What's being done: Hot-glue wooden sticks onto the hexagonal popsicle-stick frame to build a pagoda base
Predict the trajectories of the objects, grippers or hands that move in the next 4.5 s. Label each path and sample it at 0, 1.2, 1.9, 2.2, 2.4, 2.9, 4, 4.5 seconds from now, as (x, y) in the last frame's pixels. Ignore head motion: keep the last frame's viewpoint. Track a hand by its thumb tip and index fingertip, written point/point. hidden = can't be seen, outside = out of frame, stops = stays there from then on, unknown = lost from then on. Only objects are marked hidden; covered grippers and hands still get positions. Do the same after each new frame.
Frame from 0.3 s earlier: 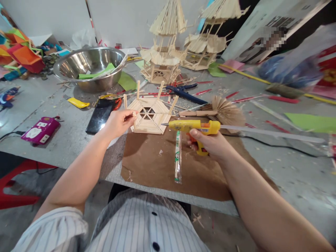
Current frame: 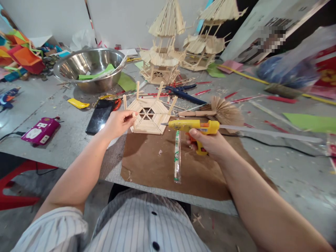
yellow hot glue gun: (195, 127) (202, 120) (201, 121) (201, 122) (199, 122) stops
right hand: (187, 129)/(188, 135) (200, 119)/(193, 128) (198, 120)/(193, 127) (197, 120)/(192, 128) (196, 121)/(189, 126) stops

